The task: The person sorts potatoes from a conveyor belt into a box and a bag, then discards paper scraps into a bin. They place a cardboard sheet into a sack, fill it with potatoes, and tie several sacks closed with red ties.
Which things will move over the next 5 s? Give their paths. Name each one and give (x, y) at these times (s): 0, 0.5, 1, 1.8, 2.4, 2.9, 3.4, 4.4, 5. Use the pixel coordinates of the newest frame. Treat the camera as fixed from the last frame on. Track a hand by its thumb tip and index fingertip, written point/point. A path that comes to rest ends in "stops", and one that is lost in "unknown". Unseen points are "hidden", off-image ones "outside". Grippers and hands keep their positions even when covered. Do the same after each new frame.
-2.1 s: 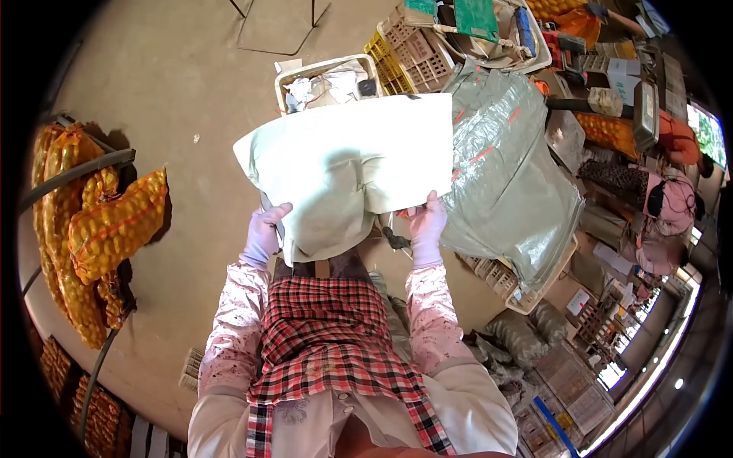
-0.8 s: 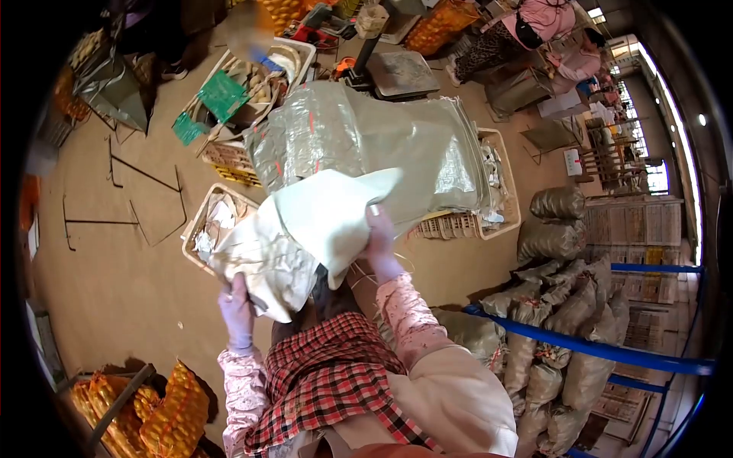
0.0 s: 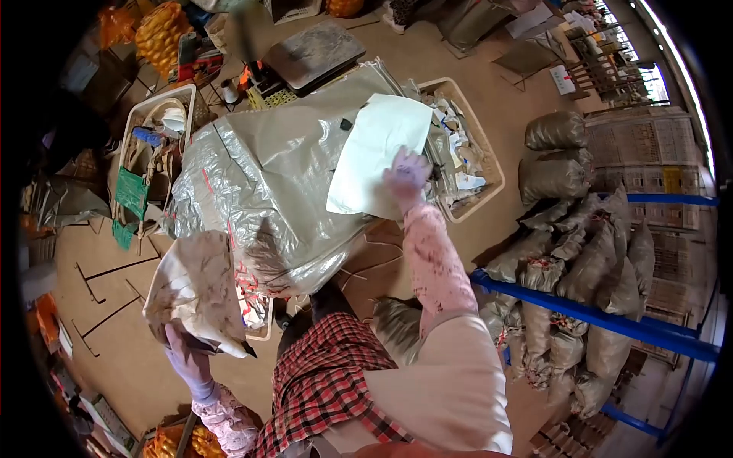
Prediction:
pale green sheet: (376, 153) (350, 186) (350, 186) (350, 186) (350, 186) (350, 186) (345, 97) hidden hidden
stained white paper with grey back: (197, 292) (258, 249) (236, 272) (251, 279) (297, 154) (362, 161) (377, 158) (253, 254) (248, 203)
left hand: (186, 334)/(173, 318) (266, 281)/(261, 247) (235, 287)/(252, 279) (186, 316)/(186, 292) (276, 252)/(283, 232) (350, 287)/(349, 262) (303, 291)/(298, 281) (254, 364)/(252, 355) (256, 369)/(258, 364)
right hand: (389, 168)/(407, 150) (286, 275)/(285, 250) (253, 310)/(259, 291) (312, 160)/(321, 171) (423, 87)/(420, 85) (392, 171)/(403, 179) (403, 172)/(436, 175) (254, 249)/(254, 219) (274, 198)/(284, 186)

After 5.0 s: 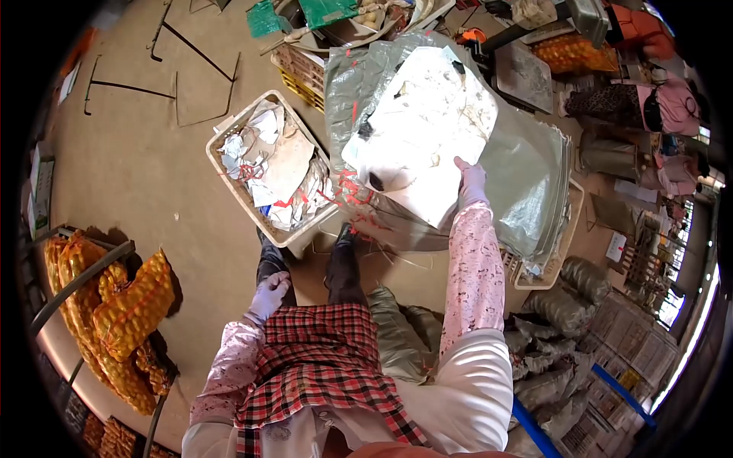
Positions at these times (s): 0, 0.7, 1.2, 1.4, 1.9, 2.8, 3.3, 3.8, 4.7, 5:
stained white paper with grey back: (424, 132) (434, 130) (414, 243) (363, 319) (394, 273) (331, 213) (331, 213) (331, 213) hidden hidden
stained brown paper sheet: (284, 166) (284, 166) (284, 166) (284, 166) (284, 166) (286, 165) (281, 207) (295, 255) (353, 235) (338, 220)
left hand: (285, 282)/(288, 277) (271, 269)/(274, 266) (248, 262)/(252, 258) (250, 270)/(254, 268) (280, 303)/(282, 303) (248, 274)/(253, 275) (250, 215)/(266, 217) (261, 236)/(265, 231) (308, 277)/(309, 273) (279, 256)/(283, 254)
right hand: (460, 156)/(467, 155) (457, 161)/(475, 172) (419, 293)/(410, 290) (378, 335)/(373, 336) (394, 281)/(391, 278) (288, 176)/(291, 185) (286, 233)/(286, 229) (314, 303)/(316, 300) (365, 264)/(370, 261) (307, 195)/(317, 183)

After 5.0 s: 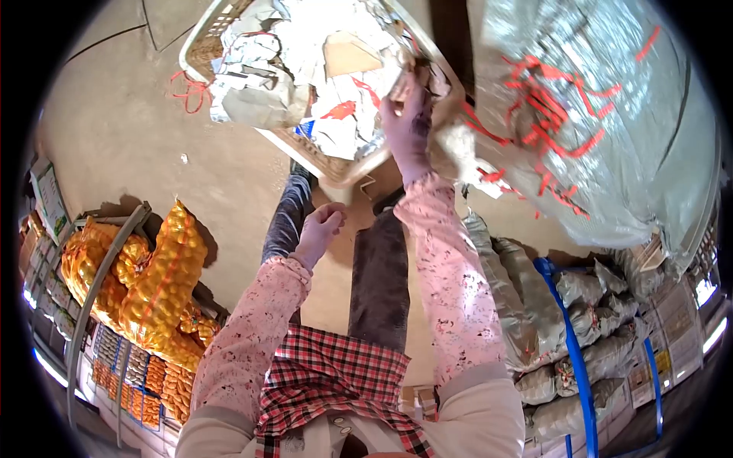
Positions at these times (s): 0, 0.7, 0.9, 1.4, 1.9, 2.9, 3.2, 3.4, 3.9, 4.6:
small brown cardboard piece: (350, 55) (343, 137) (365, 148) hidden hidden hidden hidden hidden hidden hidden
bundle of paper and cardboard scraps: (261, 94) (265, 76) (225, 84) (250, 75) (260, 72) (289, 75) (281, 78) (282, 80) (288, 75) (288, 75)
creased off-white paper sheet: hidden hidden hidden hidden hidden (285, 87) (297, 90) (297, 97) (343, 121) (397, 185)
left hand: (340, 213)/(345, 207) (246, 104)/(246, 110) (215, 117)/(215, 125) (212, 116)/(224, 110) (258, 157)/(259, 129) (260, 151)/(267, 128) (259, 146)/(252, 132) (267, 156)/(259, 134) (247, 150)/(247, 130) (324, 217)/(320, 222)
right hand: (387, 99)/(408, 75) (360, 154)/(364, 157) (381, 163)/(386, 166) (305, 110)/(322, 89) (260, 128)/(259, 116) (275, 161)/(277, 123) (317, 142)/(333, 111) (335, 94)/(371, 65) (347, 183)/(367, 163) (479, 222)/(479, 223)

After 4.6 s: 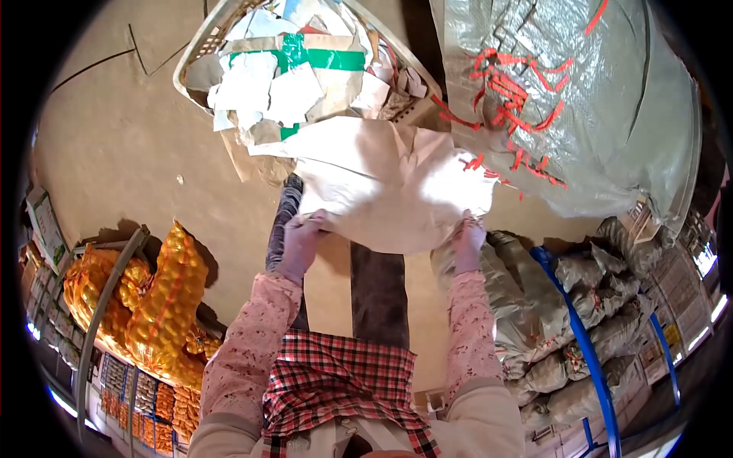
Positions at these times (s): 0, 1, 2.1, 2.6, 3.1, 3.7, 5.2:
creased off-white paper sheet: (387, 185) (463, 148) stops
white cardboard sheet with tape: (315, 135) (322, 129) (330, 210) (390, 265) (475, 369) (541, 382) (512, 349)
grey-green woven sack of potatoes: (495, 300) (495, 300) (495, 300) (495, 300) (495, 300) (502, 326) (513, 335)
left hand: (321, 218)/(318, 223) (313, 196)/(315, 185) (299, 233)/(301, 231) (342, 283)/(347, 276) (465, 384)/(465, 383) (493, 352)/(491, 349) (543, 349)/(542, 339)
right hand: (468, 212)/(468, 213) (339, 101)/(365, 81) (381, 250)/(375, 224) (432, 297)/(431, 288) (484, 380)/(484, 371) (529, 397)/(526, 398) (529, 336)/(532, 335)

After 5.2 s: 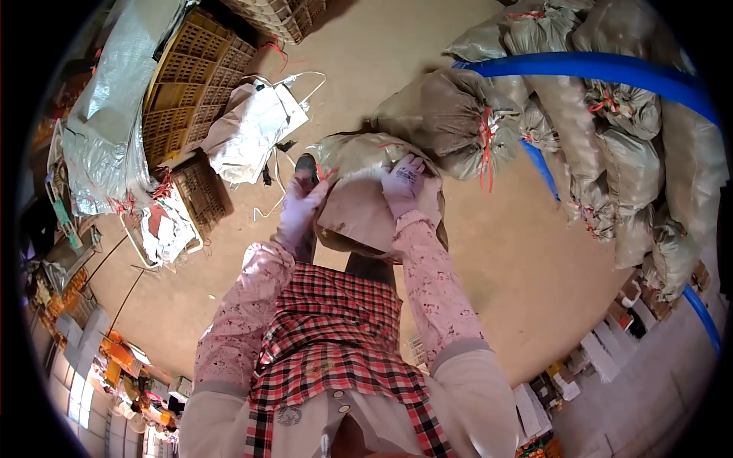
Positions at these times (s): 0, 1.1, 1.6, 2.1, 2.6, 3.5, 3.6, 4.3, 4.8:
white cardboard sheet with tape: (366, 208) (421, 216) (415, 224) (403, 215) (403, 215) hidden hidden hidden hidden
grey-green woven sack of potatoes: (372, 189) (366, 195) (367, 193) (371, 187) (372, 201) (444, 223) (452, 222) (465, 213) (466, 211)
red tie string: (322, 173) (322, 173) (322, 173) (353, 185) (342, 251) (449, 287) (458, 290) (531, 260) (509, 264)
left hand: (320, 181)/(313, 172) (417, 230)/(431, 197) (409, 242)/(408, 206) (379, 196)/(368, 187) (367, 272)/(365, 285) (446, 308)/(450, 314) (469, 307)/(471, 310) (504, 280)/(505, 279) (508, 273)/(500, 267)
right hand: (390, 167)/(409, 158) (435, 227)/(440, 228) (442, 249)/(442, 252) (437, 239)/(429, 245) (418, 290)/(417, 292) (495, 313)/(496, 313) (516, 300)/(515, 299) (539, 279)/(543, 282) (521, 273)/(526, 285)

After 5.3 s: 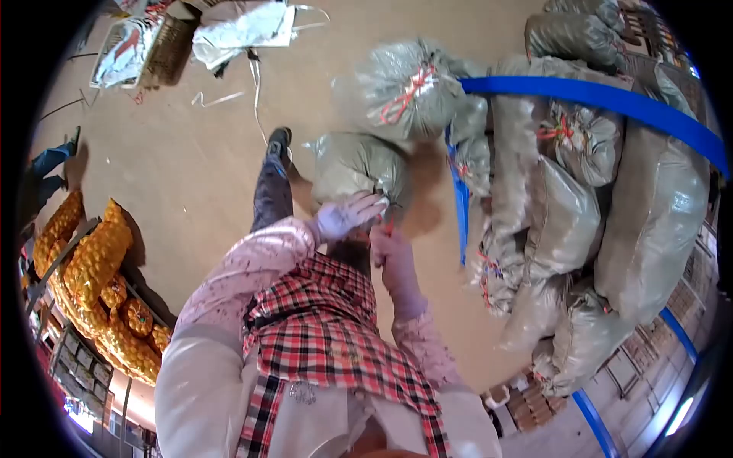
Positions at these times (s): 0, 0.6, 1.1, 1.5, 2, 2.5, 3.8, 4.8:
grey-green woven sack of potatoes: (359, 177) (366, 173) (375, 179) (375, 178) (368, 176) (356, 183) (358, 173) (363, 190)
red tie string: (383, 228) (367, 213) (379, 210) (368, 212) (374, 204) (369, 206) (390, 200) (374, 230)
left hand: (361, 220)/(383, 204) (366, 230)/(372, 227) (382, 203)/(382, 218) (372, 212)/(371, 204) (371, 237)/(372, 233) (343, 241)/(344, 244) (356, 199)/(375, 215) (367, 219)/(368, 214)
right hand: (376, 235)/(372, 234) (372, 194)/(380, 193) (399, 224)/(402, 217) (381, 224)/(380, 217) (376, 201)/(382, 200) (391, 172)/(390, 175) (392, 209)/(388, 221) (389, 203)/(382, 195)

